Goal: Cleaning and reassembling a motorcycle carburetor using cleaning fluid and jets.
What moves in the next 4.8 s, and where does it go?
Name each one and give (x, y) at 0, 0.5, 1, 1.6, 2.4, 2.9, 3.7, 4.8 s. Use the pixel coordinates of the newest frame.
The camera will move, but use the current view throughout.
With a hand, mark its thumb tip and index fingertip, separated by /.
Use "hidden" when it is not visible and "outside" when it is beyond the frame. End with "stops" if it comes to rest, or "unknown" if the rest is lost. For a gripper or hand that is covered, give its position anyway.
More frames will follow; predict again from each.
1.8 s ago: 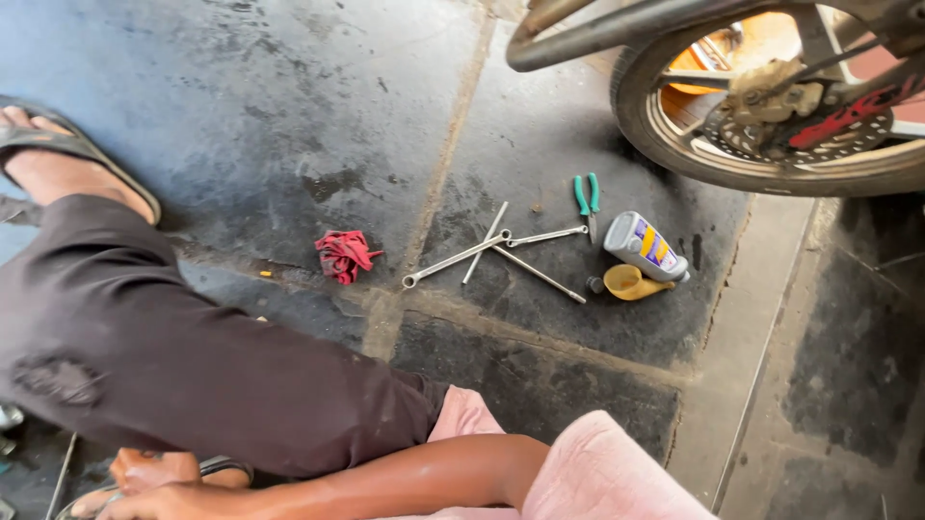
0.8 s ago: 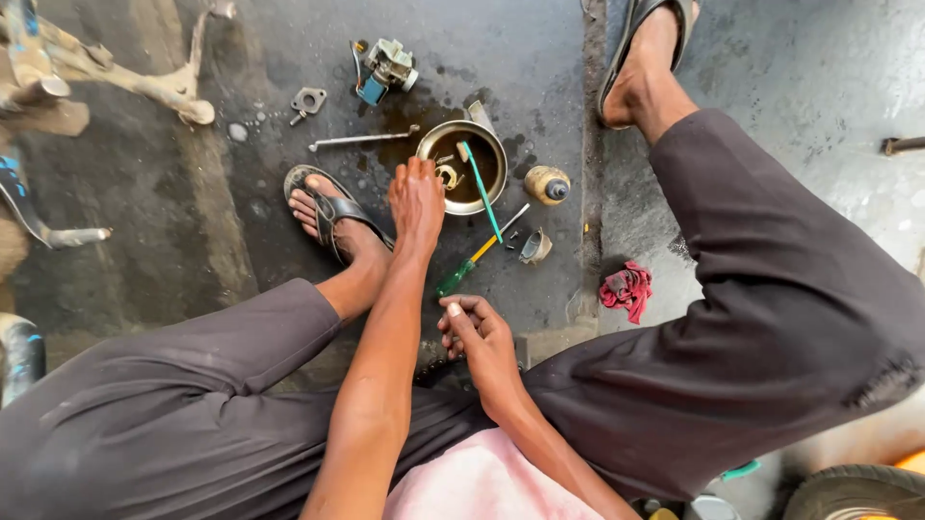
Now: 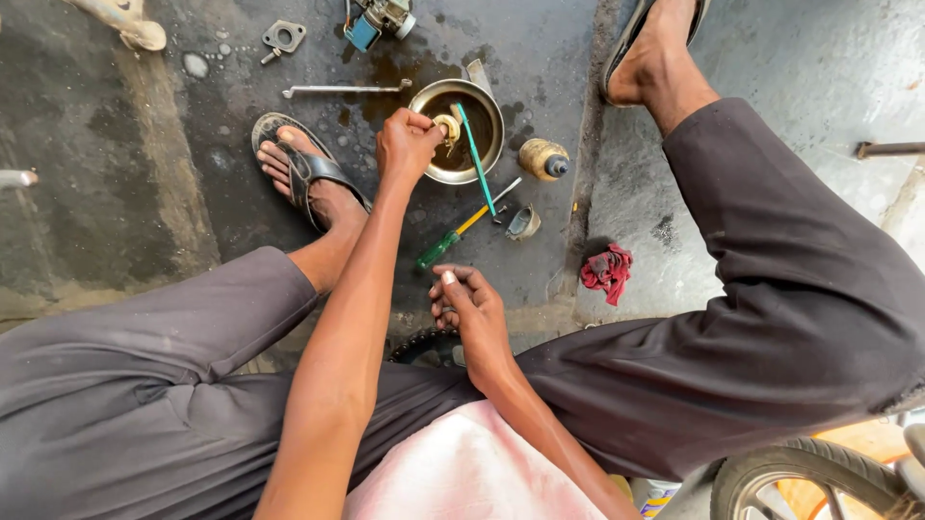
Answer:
cream plastic carburetor float: (448, 129) (441, 132) (437, 133) (426, 134) (419, 144) (425, 141) (429, 143) (450, 127)
yellowed squeeze bottle with black nozzle: (542, 159) (542, 159) (542, 159) (542, 159) (530, 145) (501, 160) (486, 165) (498, 163)
left hand: (443, 127)/(427, 127) (438, 128)/(433, 127) (444, 134)/(426, 131) (426, 128)/(427, 118) (421, 127)/(435, 135) (426, 124)/(443, 128) (429, 119)/(445, 131) (467, 135)/(452, 118)
right hand: (450, 274)/(437, 271) (447, 275)/(434, 272) (447, 277)/(434, 275) (538, 225)/(513, 223) (554, 126)/(529, 133) (505, 164)/(572, 135) (484, 168)/(544, 127) (492, 167)/(560, 128)

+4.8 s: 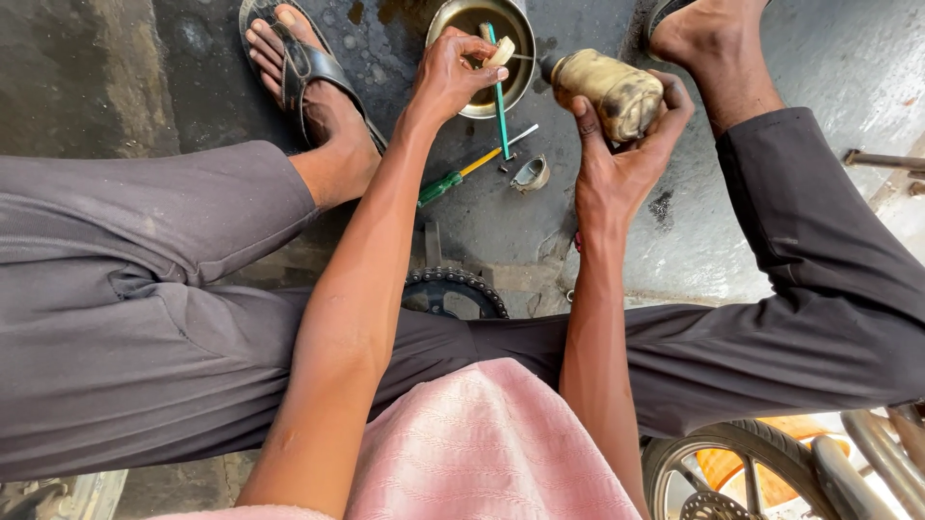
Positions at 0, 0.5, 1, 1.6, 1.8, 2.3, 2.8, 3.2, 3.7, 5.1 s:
cream plastic carburetor float: (500, 53) (499, 44) (499, 43) (499, 41) (500, 42) (499, 41) (499, 41) (502, 36) (506, 34) (516, 24)
yellowed squeeze bottle with black nozzle: (604, 92) (618, 91) (620, 85) stops
left hand: (505, 71)/(491, 48) (497, 58)/(489, 38) (495, 57)/(488, 36) (495, 53)/(488, 30) (496, 52)/(488, 31) (494, 52)/(489, 31) (497, 50)/(491, 36) (504, 52)/(491, 39) (496, 52)/(489, 32) (488, 54)/(510, 26)
right hand: (572, 101)/(656, 74) (583, 97)/(670, 71) (583, 94)/(672, 68) (581, 94)/(667, 74) (582, 94)/(667, 75) (584, 93)/(668, 76) (577, 93)/(662, 72) (579, 97)/(662, 69) (582, 92)/(669, 72) (585, 94)/(677, 71)

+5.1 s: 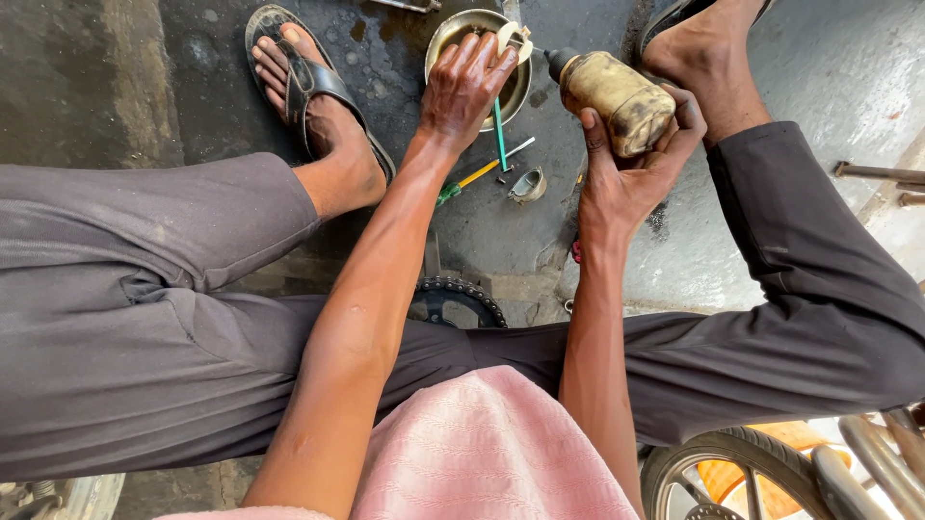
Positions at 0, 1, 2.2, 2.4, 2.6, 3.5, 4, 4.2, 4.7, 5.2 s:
cream plastic carburetor float: (515, 42) (520, 43) (522, 48) (511, 67) (515, 74) (513, 73) (517, 85) (515, 81) (513, 85) (494, 63)
yellowed squeeze bottle with black nozzle: (613, 100) (621, 111) (629, 111) (612, 123) (616, 127) (604, 129) (599, 132) (614, 132) (611, 133) (604, 141)
left hand: (487, 70)/(509, 44) (513, 60)/(509, 39) (507, 58)/(509, 53) (506, 82)/(500, 72) (510, 92)/(502, 75) (499, 63)/(498, 92) (511, 73)/(499, 97) (504, 72)/(493, 98) (504, 73)/(485, 100) (498, 77)/(481, 71)
right hand: (582, 113)/(672, 91) (591, 120)/(677, 97) (599, 122)/(679, 107) (587, 129)/(661, 111) (592, 132)/(664, 116) (596, 129)/(650, 120) (589, 133)/(644, 121) (601, 133)/(656, 127) (625, 133)/(647, 139) (637, 142)/(603, 126)

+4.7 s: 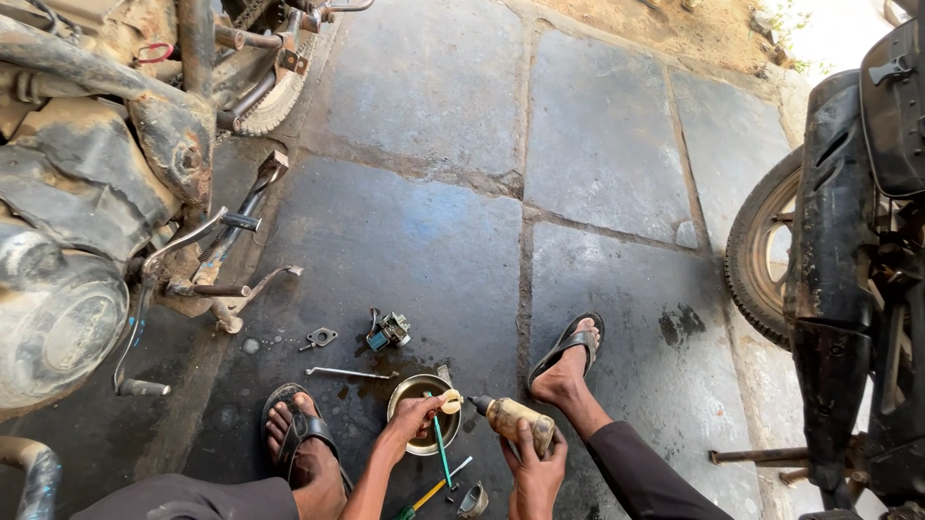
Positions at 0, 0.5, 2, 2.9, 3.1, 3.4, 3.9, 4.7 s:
cream plastic carburetor float: (449, 402) (436, 389) (395, 365) (316, 323) (318, 324) (319, 326) (321, 326) (327, 312)
yellowed squeeze bottle with black nozzle: (517, 423) (516, 429) (523, 427) (504, 399) (503, 399) (501, 399) (502, 400) (570, 422)
left hand: (443, 395)/(432, 414) (439, 398)/(428, 396) (398, 379)/(392, 372) (320, 335)/(312, 326) (322, 336)/(314, 327) (322, 338)/(316, 329) (323, 342)/(313, 328) (418, 391)/(414, 388)
right hand: (524, 422)/(544, 423) (536, 426)/(513, 419) (542, 423)/(515, 417) (521, 390)/(497, 396) (519, 389)/(495, 395) (518, 389)/(495, 396) (519, 391)/(496, 397) (592, 413)/(555, 411)

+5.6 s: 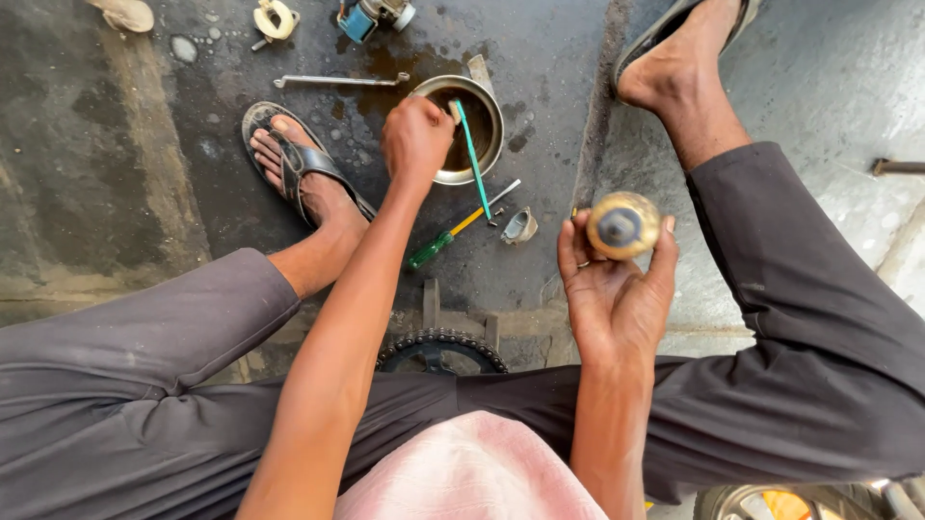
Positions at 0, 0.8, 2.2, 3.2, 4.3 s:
yellowed squeeze bottle with black nozzle: (623, 227) (559, 207) (563, 202) (557, 201) (556, 197)
left hand: (438, 118)/(436, 115) (477, 134)/(483, 135) (485, 149)/(488, 133) (484, 153)/(492, 139) (492, 152)/(497, 142)
right hand: (673, 221)/(613, 209) (558, 211)/(602, 217) (561, 209)/(604, 200) (549, 205)/(600, 192) (548, 200)/(598, 187)

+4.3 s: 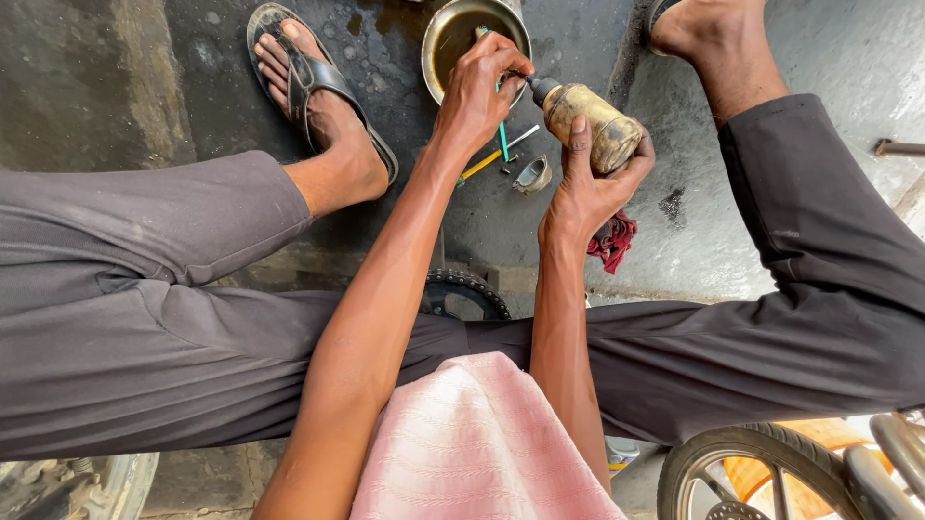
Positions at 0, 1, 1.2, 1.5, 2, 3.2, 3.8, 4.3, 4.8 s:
yellowed squeeze bottle with black nozzle: (590, 126) (591, 124) (590, 124) (590, 124) (587, 123) (588, 126) (590, 142) (562, 133) (568, 143)
small brass carburetor jet: (523, 77) (517, 72) (517, 74) (517, 75) (516, 76) (512, 78) (512, 79) (517, 62) (528, 30)
left hand: (520, 82)/(529, 69) (519, 78)/(526, 49) (518, 78)/(524, 44) (513, 76)/(522, 47) (510, 75)/(517, 53) (506, 74)/(512, 51) (506, 72)/(509, 65) (521, 51)/(524, 26) (621, 25)/outside
right hand: (585, 124)/(631, 121) (586, 122)/(632, 120) (585, 123)/(631, 119) (586, 122)/(631, 117) (585, 122)/(630, 114) (593, 122)/(631, 120) (621, 124)/(574, 126) (583, 101)/(559, 118) (654, 42)/(665, 49)

